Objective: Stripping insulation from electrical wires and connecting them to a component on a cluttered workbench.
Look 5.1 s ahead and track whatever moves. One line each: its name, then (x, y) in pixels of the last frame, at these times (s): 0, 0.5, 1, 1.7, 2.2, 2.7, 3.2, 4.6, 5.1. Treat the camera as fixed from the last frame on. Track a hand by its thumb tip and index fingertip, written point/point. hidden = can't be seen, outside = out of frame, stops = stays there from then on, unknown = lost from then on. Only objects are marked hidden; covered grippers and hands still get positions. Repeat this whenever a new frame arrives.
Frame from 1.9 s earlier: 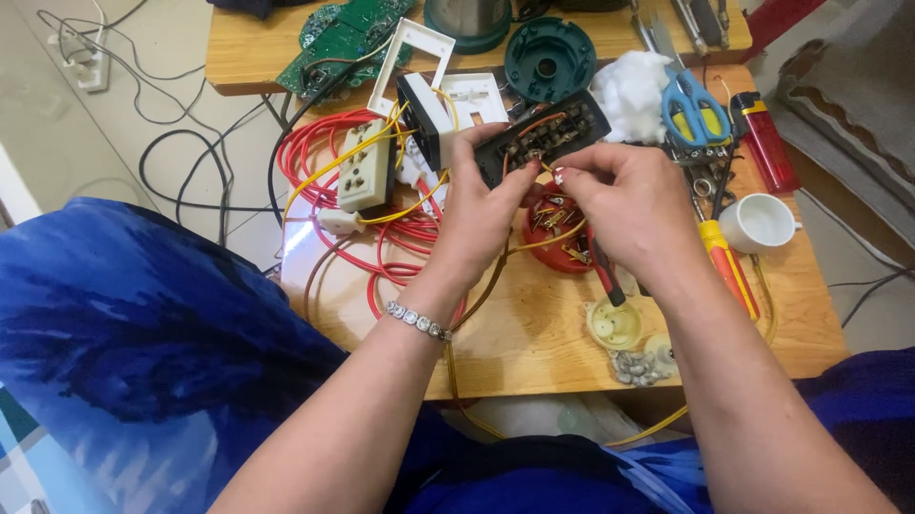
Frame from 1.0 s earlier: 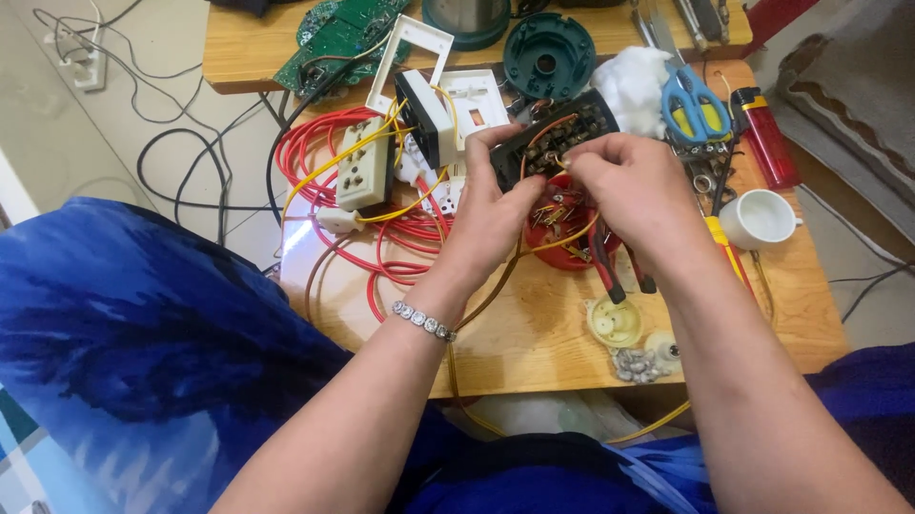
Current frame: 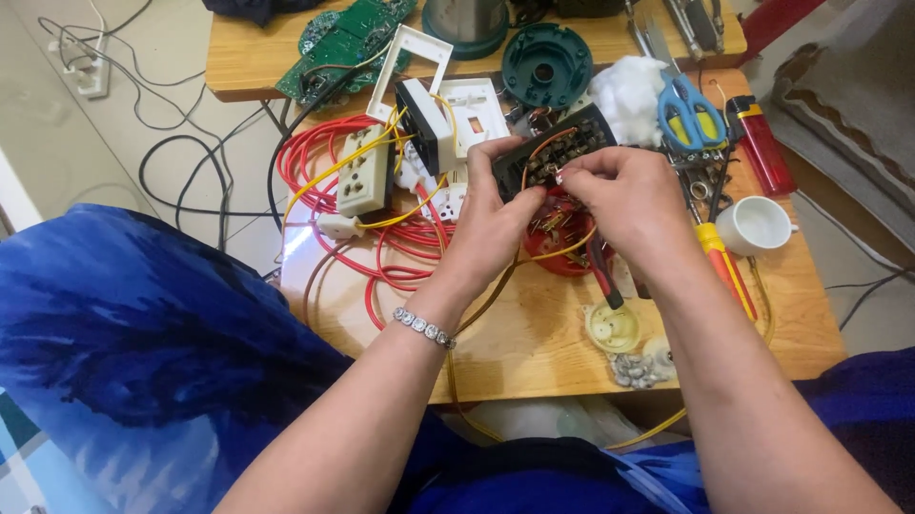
black socket housing: (555, 150) (554, 147) (552, 149) (552, 146) (543, 139) (546, 145) (541, 144) (552, 155) (537, 156)
yellow wire: (563, 251) (563, 251) (560, 251) (542, 262) (529, 257) (530, 263) (538, 242) (531, 241) (523, 237)
brown wire: (496, 293) (496, 292) (492, 294) (500, 271) (506, 256) (496, 272) (486, 287) (481, 291) (477, 294)
left hand: (540, 191)/(518, 139) (537, 191)/(518, 136) (540, 193)/(520, 138) (534, 188)/(519, 138) (520, 180)/(500, 136) (526, 187)/(504, 141) (526, 175)/(497, 136) (528, 190)/(508, 144) (522, 192)/(496, 146)
right hand: (565, 183)/(567, 178) (557, 181)/(560, 175) (560, 182)/(562, 173) (550, 192)/(553, 186) (542, 198)/(536, 173) (538, 200)/(531, 189) (550, 195)/(530, 186) (548, 186)/(552, 198) (541, 200)/(543, 200)

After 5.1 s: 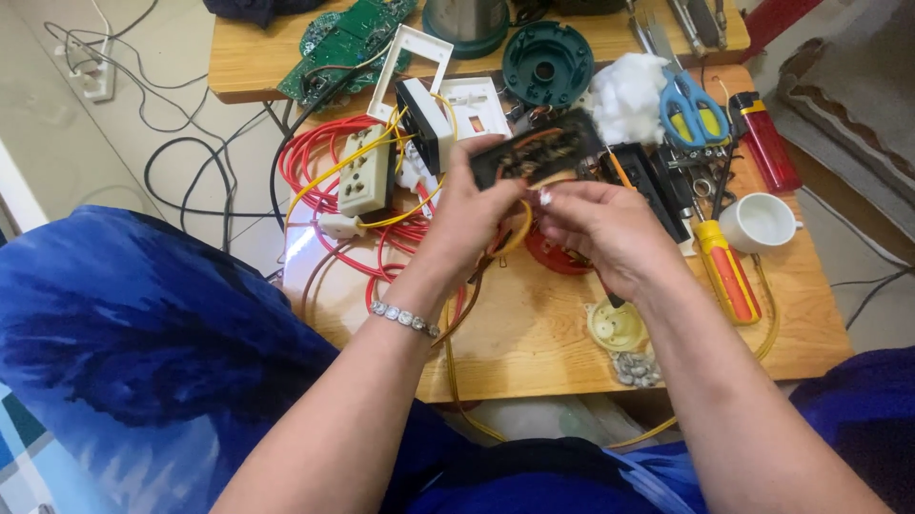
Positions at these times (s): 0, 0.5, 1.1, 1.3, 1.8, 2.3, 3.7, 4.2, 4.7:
black socket housing: (536, 151) (506, 150) (509, 153) (512, 157) (515, 161) stops
small orange screwdriver: (619, 170) (629, 191) (645, 183) (617, 180) (573, 194) stops
left hand: (520, 188)/(494, 142) (505, 189)/(479, 140) (501, 197)/(486, 145) (506, 201)/(491, 147) (500, 199)/(490, 147) stops
right hand: (540, 196)/(542, 196) (638, 211)/(648, 199) (653, 211)/(666, 206) (625, 203)/(618, 166) (581, 212)/(577, 185) (580, 211)/(575, 185) (582, 210)/(580, 196) (583, 209)/(585, 193) (567, 206)/(578, 199)

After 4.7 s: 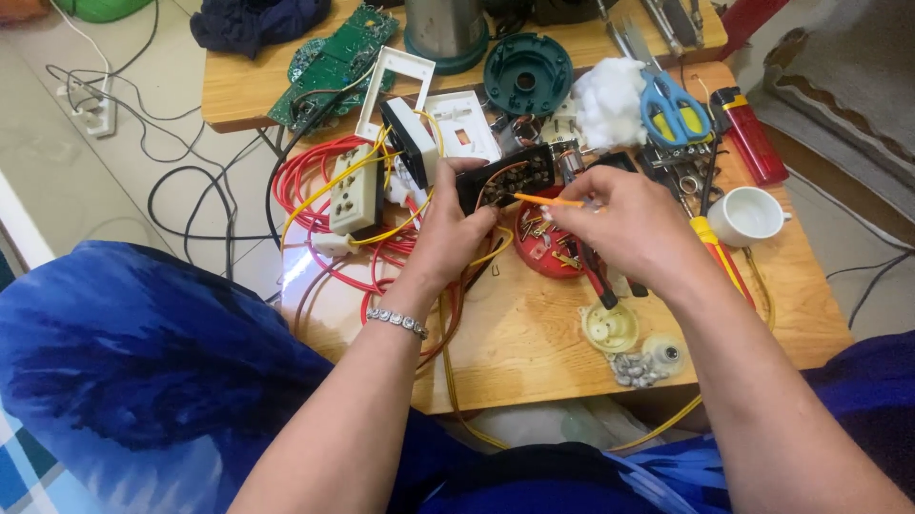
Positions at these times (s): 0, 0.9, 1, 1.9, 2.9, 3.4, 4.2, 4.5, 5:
black socket housing: (506, 178) (505, 181) (504, 181) (505, 182) (509, 190) (511, 190) (491, 161) (528, 143) (533, 159)
yellow wire: (505, 246) (507, 249) (506, 249) (508, 249) (509, 258) (510, 261) (485, 236) (536, 234) (572, 242)
brown wire: (459, 307) (460, 309) (459, 309) (460, 310) (458, 311) (459, 313) (456, 288) (479, 299) (504, 302)
small orange screwdriver: (558, 201) (543, 203) (542, 204) (540, 207) (540, 216) (540, 217) (611, 164) (617, 178) (626, 205)
left hand: (491, 216)/(482, 165) (492, 217)/(483, 166) (494, 217)/(483, 167) (495, 215)/(486, 165) (497, 220)/(493, 168) (500, 224)/(496, 171) (492, 191)/(458, 155) (520, 183)/(490, 139) (497, 158)/(513, 170)
right hand: (556, 214)/(568, 206) (563, 211)/(559, 207) (564, 210)/(559, 208) (551, 217)/(548, 210) (557, 220)/(552, 224) (554, 216)/(551, 232) (609, 177)/(611, 184) (585, 148)/(581, 176) (554, 148)/(573, 150)

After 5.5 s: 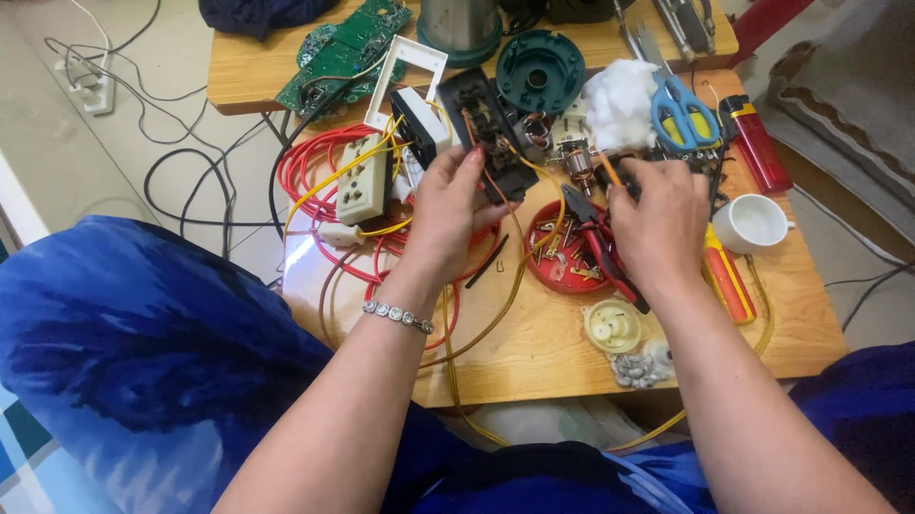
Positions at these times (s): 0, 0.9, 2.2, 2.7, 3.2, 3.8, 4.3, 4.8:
black socket housing: (488, 136) (469, 124) (488, 132) stops
yellow wire: (555, 228) (535, 230) (543, 180) (517, 156) (503, 148) (493, 154) (501, 136) (503, 203)
brown wire: (510, 293) (489, 294) (507, 293) (509, 288) (503, 279) (483, 267) (502, 280) (512, 280)
left hand: (473, 151)/(478, 145) (469, 149)/(458, 131) (553, 196)/(507, 176) (513, 177)/(524, 176) (500, 162)/(513, 186) (435, 128)/(464, 144) (490, 155)/(507, 142) (506, 157)/(515, 152)
right hand: (615, 193)/(622, 165) (537, 194)/(531, 182) (529, 190)/(525, 197) (517, 189)/(505, 191) (545, 187)/(544, 194) (519, 180)/(523, 221) (523, 192)/(522, 208) (541, 181)/(543, 196)

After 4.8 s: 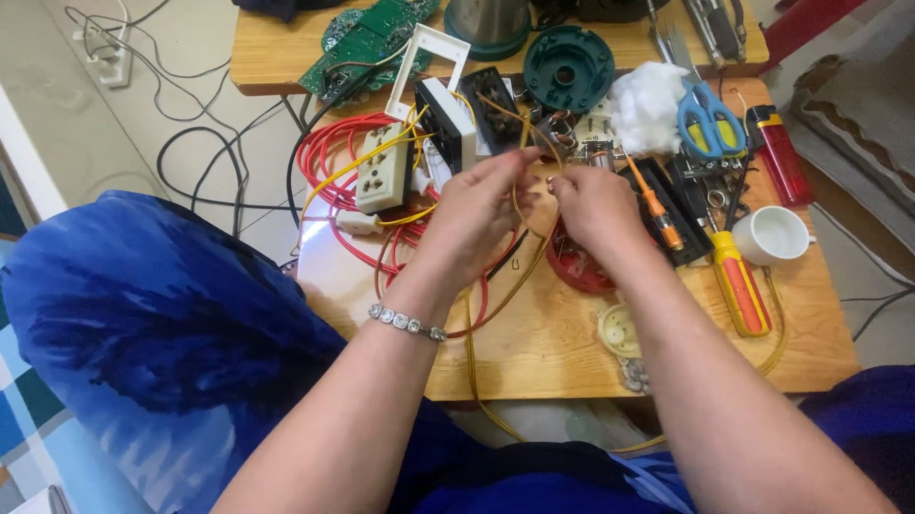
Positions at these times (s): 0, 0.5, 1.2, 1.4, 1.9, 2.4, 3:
black socket housing: (496, 111) (522, 125) (513, 138) (508, 128) (524, 126) (528, 123) (526, 118)
yellow wire: (518, 200) (557, 231) (581, 241) (600, 245) (617, 245) (616, 243) (611, 240)
brown wire: (522, 278) (531, 295) (536, 316) (547, 316) (557, 313) stops
left hand: (526, 154)/(533, 149) (563, 195)/(557, 180) (495, 120)/(499, 141) (491, 123)/(502, 124) (502, 117)/(517, 110) (502, 112)/(516, 110) (505, 127)/(476, 76)
right hand: (557, 180)/(557, 195) (538, 152)/(559, 151) (552, 194)/(549, 162) (564, 203)/(554, 155) (568, 186)/(582, 174) (563, 191)/(578, 180) (580, 183)/(584, 172)

